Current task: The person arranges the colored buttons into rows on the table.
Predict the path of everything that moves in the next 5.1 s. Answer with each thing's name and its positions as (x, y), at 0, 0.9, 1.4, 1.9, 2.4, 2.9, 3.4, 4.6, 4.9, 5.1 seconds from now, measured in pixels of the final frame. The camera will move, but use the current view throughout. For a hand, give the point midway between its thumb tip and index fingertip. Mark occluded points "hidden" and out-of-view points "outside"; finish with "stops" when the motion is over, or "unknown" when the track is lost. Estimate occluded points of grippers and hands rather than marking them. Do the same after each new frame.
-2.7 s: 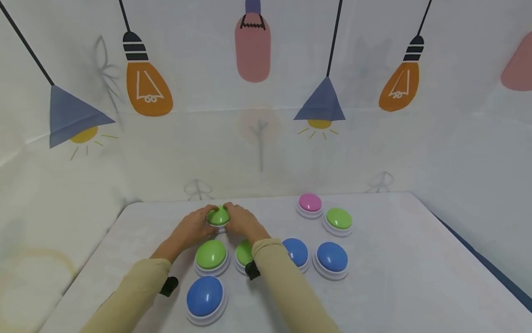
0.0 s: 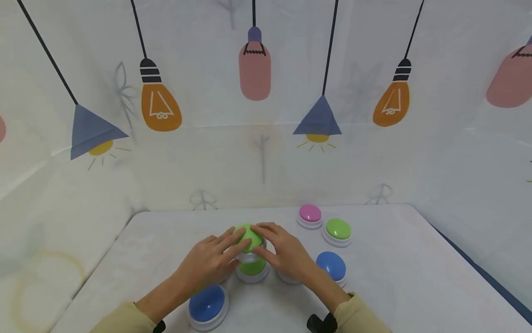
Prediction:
green button with white base: (248, 240) (253, 288) (253, 295) (252, 301) (251, 304) stops
left hand: (243, 255) (253, 302) (255, 310) (253, 323) (253, 326) (256, 327) (255, 320) (291, 245) (297, 226) (301, 223)
right hand: (252, 242) (255, 287) (256, 298) (254, 306) (252, 310) (254, 310) (259, 306) (307, 232) (312, 221) (313, 218)

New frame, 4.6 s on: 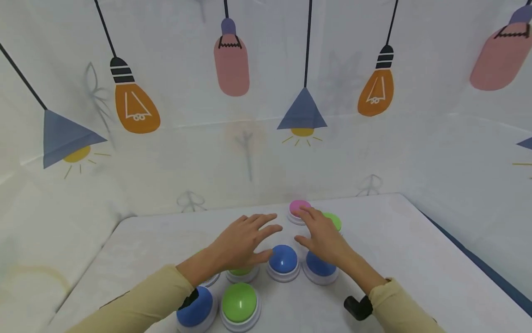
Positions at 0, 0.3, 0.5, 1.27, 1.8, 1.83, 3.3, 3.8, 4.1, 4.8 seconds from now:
pink button with white base: (299, 210) (299, 210) (299, 210) (299, 210) (300, 209) (300, 209) (297, 209) (296, 201) (295, 197) (289, 205)
left hand: (278, 243) (283, 224) (289, 220) (298, 215) (298, 219) (298, 220) (297, 219) (293, 213) (291, 209) (285, 215)
right hand: (295, 229) (300, 218) (302, 214) (303, 210) (302, 210) (302, 210) (301, 211) (298, 204) (296, 201) (290, 206)

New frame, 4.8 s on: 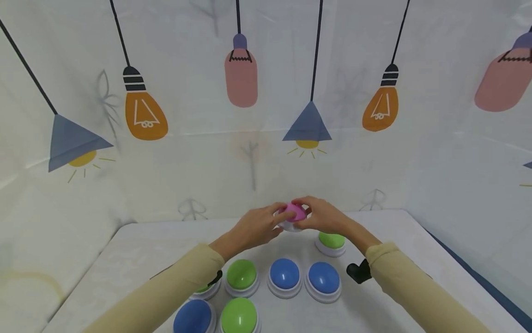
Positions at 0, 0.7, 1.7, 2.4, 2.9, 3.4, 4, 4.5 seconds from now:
pink button with white base: (293, 216) (288, 239) (293, 287) (292, 315) (291, 320) stops
left hand: (289, 226) (284, 253) (290, 308) outside outside outside outside outside
right hand: (294, 216) (290, 241) (292, 292) (289, 323) (288, 331) (291, 331) (291, 328) (302, 309)

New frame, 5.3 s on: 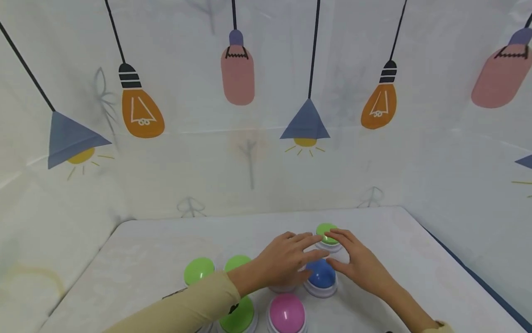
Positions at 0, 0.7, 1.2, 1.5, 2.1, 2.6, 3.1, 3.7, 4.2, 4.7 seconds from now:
green button with white base: (328, 236) (328, 236) (329, 235) (329, 235) (329, 236) (328, 234) (328, 230) (329, 232) (332, 256) (340, 286)
left hand: (323, 267) (330, 241) (328, 245) (328, 246) (328, 247) (326, 245) (325, 240) (327, 241) (332, 267) (340, 298)
right hand: (329, 251) (334, 236) (328, 236) (328, 238) (328, 238) (327, 236) (327, 230) (327, 231) (331, 256) (338, 286)

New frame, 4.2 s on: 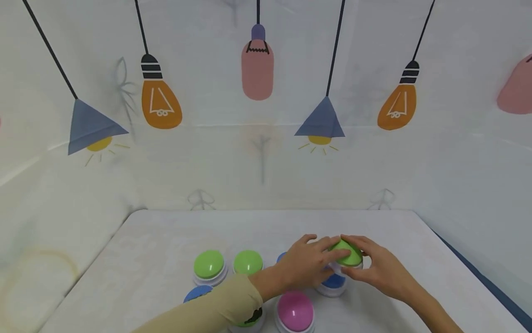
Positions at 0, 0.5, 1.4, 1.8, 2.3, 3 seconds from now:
green button with white base: (346, 255) (354, 286) (346, 315) (345, 313) stops
left hand: (345, 266) (353, 298) outside outside outside (328, 325)
right hand: (344, 256) (351, 286) (346, 318) (343, 317) (341, 314) (344, 309)

